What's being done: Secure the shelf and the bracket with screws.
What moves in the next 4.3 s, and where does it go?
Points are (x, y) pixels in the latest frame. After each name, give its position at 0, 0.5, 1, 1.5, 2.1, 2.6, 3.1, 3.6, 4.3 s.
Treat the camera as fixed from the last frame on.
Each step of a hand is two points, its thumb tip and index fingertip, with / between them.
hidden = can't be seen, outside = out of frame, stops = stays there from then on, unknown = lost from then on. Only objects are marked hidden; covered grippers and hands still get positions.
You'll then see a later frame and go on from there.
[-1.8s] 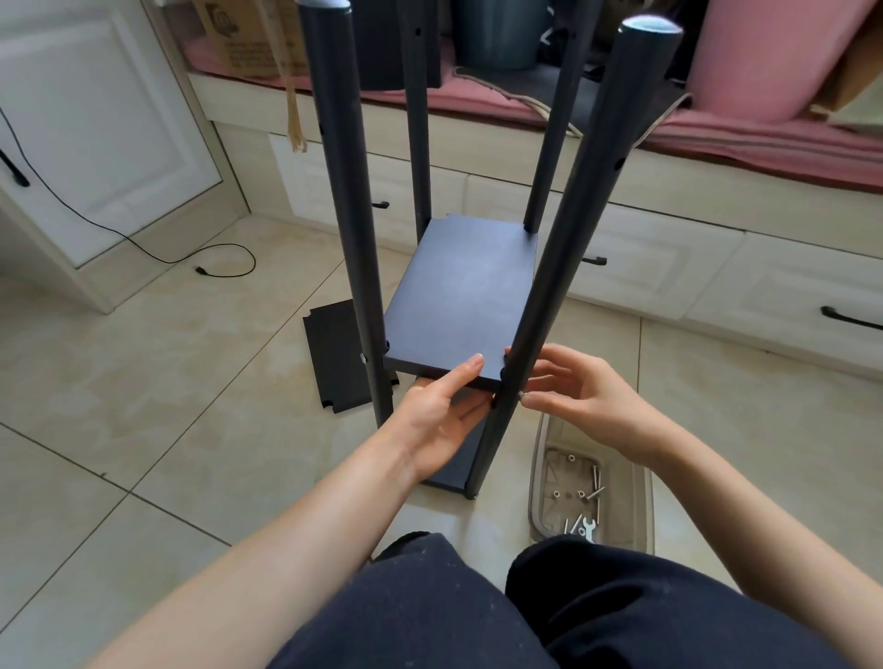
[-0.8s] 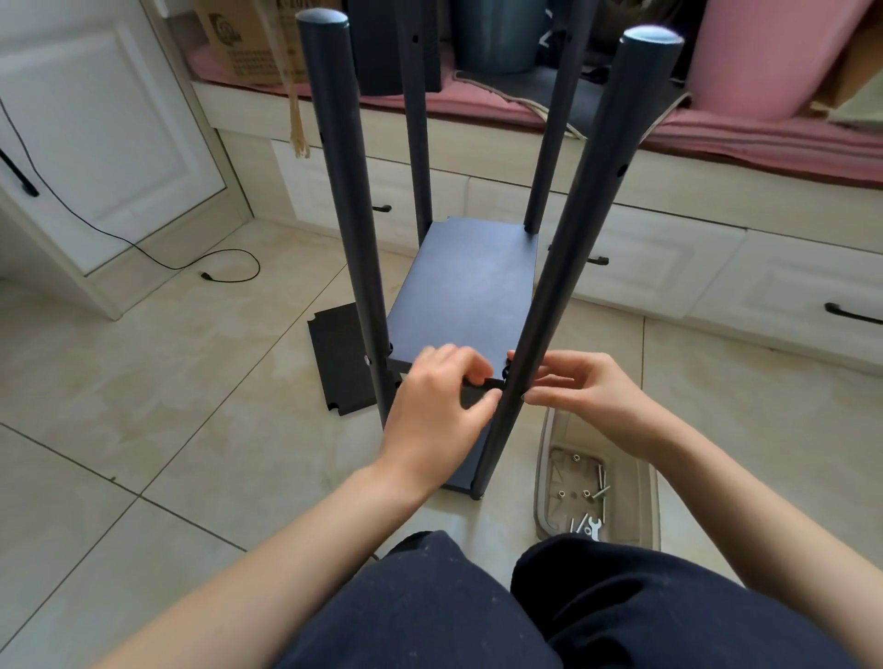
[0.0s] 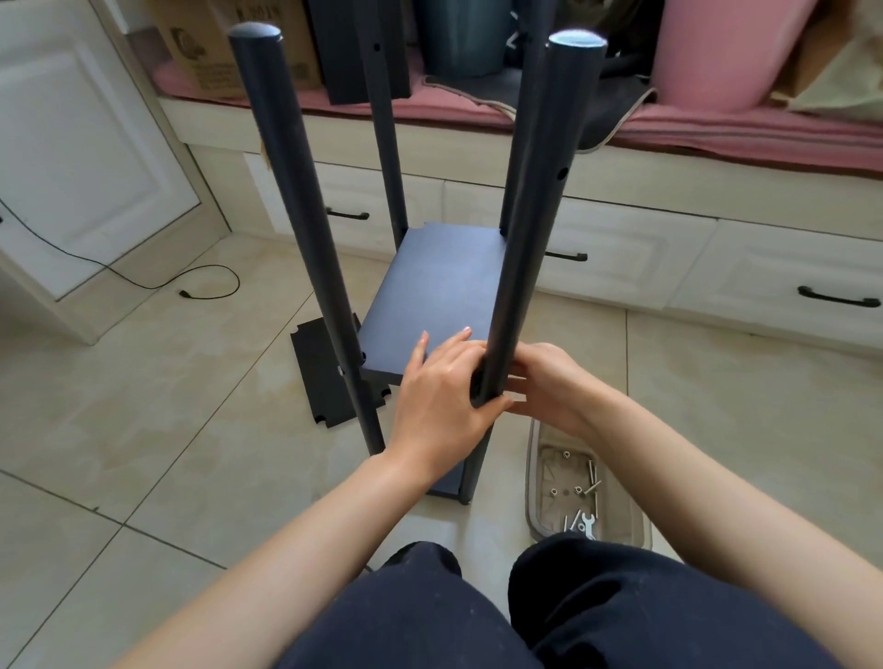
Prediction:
black metal shelf rack: (436, 297) (421, 295) (436, 299) (454, 301) (457, 304) (449, 304) (426, 296) (373, 297) (276, 341)
left hand: (508, 391)/(494, 345) (496, 389)/(479, 329) (494, 392)/(472, 351) (492, 391)/(472, 353) (490, 391)/(476, 341) (493, 391)/(470, 349) (486, 393)/(465, 342) (418, 365)/(400, 319) (283, 408)/(270, 373)
right hand: (483, 345)/(472, 368) (480, 345)/(466, 369) (579, 439)/(567, 436) (562, 494)/(563, 489) (562, 491)/(559, 484) (553, 433)/(551, 434) (477, 395)/(469, 410) (458, 379)/(449, 398) (390, 385)/(384, 404)

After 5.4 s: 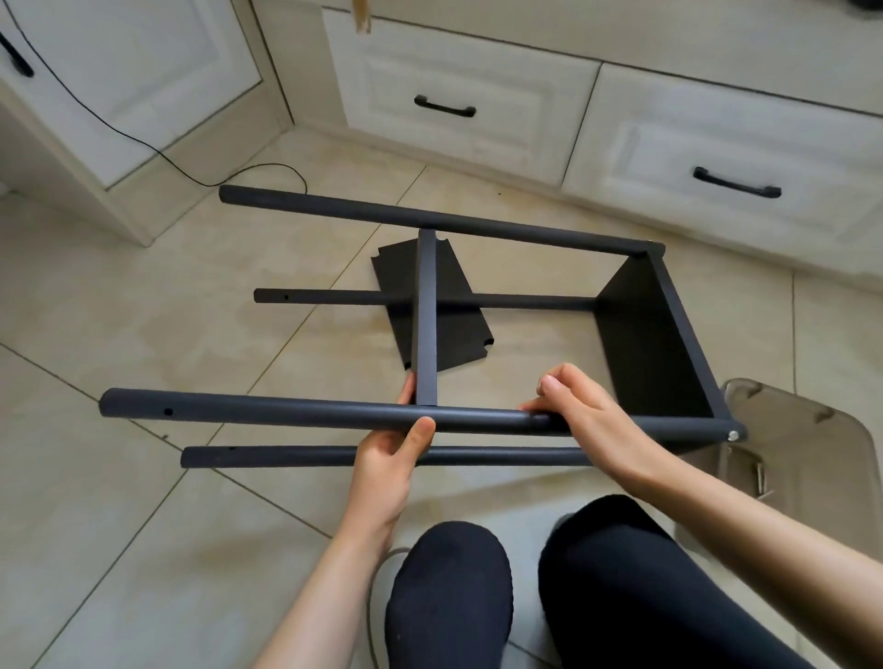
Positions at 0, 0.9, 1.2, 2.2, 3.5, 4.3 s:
black metal shelf rack: (425, 324) (417, 352) stops
left hand: (436, 418)/(420, 380) (418, 450)/(371, 505) (422, 454)/(389, 395) (430, 467)/(430, 400) stops
right hand: (542, 376)/(537, 400) (524, 396)/(517, 417) (521, 397)/(518, 416) (432, 428)/(425, 428) (418, 440)/(426, 449) (421, 443)/(430, 449)

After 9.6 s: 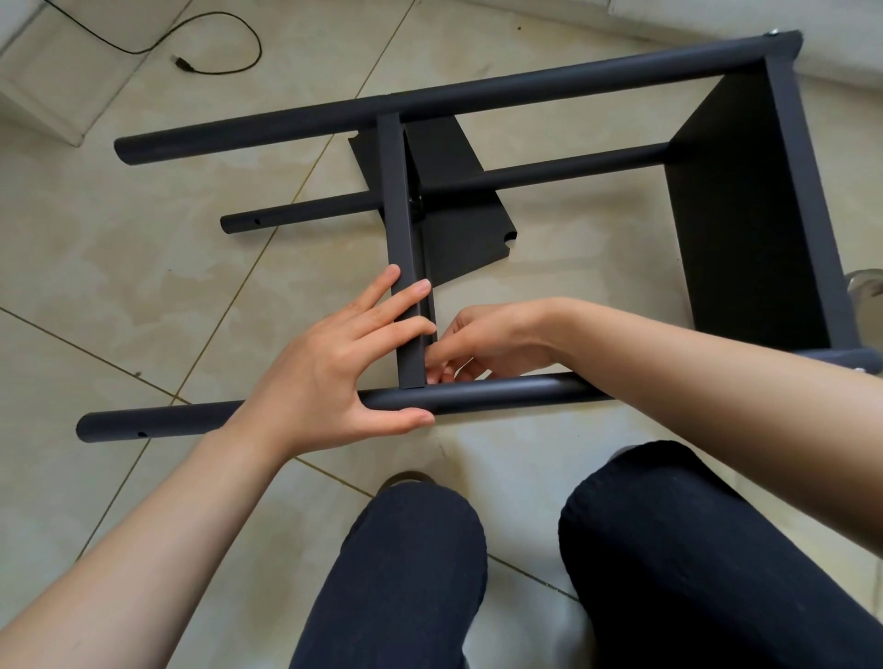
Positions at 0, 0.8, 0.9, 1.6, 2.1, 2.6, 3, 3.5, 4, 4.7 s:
black metal shelf rack: (404, 257) (404, 256) (403, 255) (406, 267) (406, 273) (411, 258) (417, 204) outside hidden hidden
left hand: (435, 411)/(435, 326) (433, 409)/(433, 325) (433, 410)/(433, 325) (439, 412)/(430, 318) (334, 435)/(344, 437) (318, 385)/(297, 372) (294, 292)/(252, 273) outside unknown
right hand: (420, 370)/(432, 390) (421, 374)/(425, 384) (422, 377)/(427, 385) (459, 392)/(466, 392) (478, 400)/(463, 381) (477, 370)/(460, 361) (495, 323)/(473, 303) (743, 194)/(675, 160) unknown

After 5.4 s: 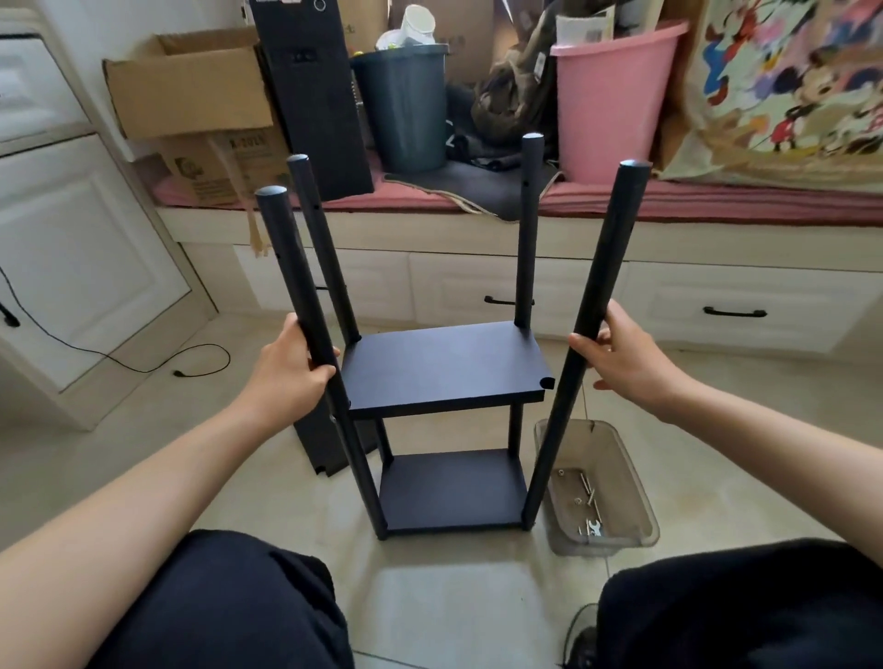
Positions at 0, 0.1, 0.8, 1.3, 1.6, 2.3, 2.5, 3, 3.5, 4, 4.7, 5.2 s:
black metal shelf rack: (444, 367) (446, 366) (450, 373) (447, 372) (443, 373) (435, 376) (427, 372) (424, 373) (427, 374) (426, 375) (431, 374) (434, 371)
long silver screw: hidden hidden hidden hidden hidden hidden hidden hidden hidden hidden (583, 511) (577, 450)
left hand: (331, 363)/(323, 334) (331, 363)/(323, 334) (424, 424)/(392, 428) (512, 439)/(512, 365) (523, 447)/(515, 367) (535, 435)/(512, 369) (539, 432)/(506, 366) (540, 428)/(506, 366) (541, 430)/(508, 373) (544, 430)/(508, 383) (544, 428)/(510, 370) (514, 423)/(509, 396)
right hand: (570, 333)/(574, 309) (571, 339)/(575, 316) (549, 366)/(558, 369) (567, 373)/(569, 364) (550, 370)/(551, 356) (540, 372)/(534, 360) (527, 369)/(525, 354) (575, 440)/(577, 436) (585, 521)/(584, 523) (584, 525)/(576, 518) (591, 517)/(594, 509) (594, 467)/(594, 470)

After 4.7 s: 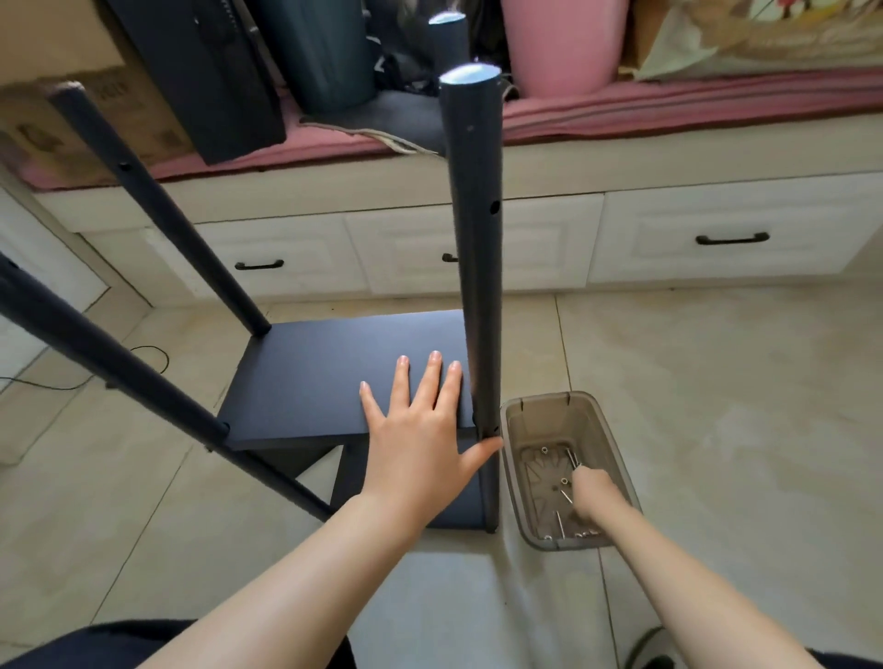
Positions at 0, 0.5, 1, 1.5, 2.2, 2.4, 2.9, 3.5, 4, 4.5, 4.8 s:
long silver screw: (568, 498) (542, 463) (518, 455) (515, 451) (517, 445) (515, 448) (513, 443) (508, 443) (505, 439) stops
left hand: (500, 435)/(455, 360) (460, 434)/(455, 396) (450, 434)/(454, 467) (447, 407)/(451, 423) (457, 412)/(454, 417) (454, 410)/(454, 414) (452, 410)/(453, 416) stops
right hand: (578, 505)/(581, 494) (565, 483)/(565, 490) (525, 482)/(530, 485) (526, 471)/(527, 478) (533, 461)/(531, 467) (530, 466)/(528, 471) (529, 462)/(528, 466) (519, 454)/(515, 463) (510, 441)/(510, 451) stops

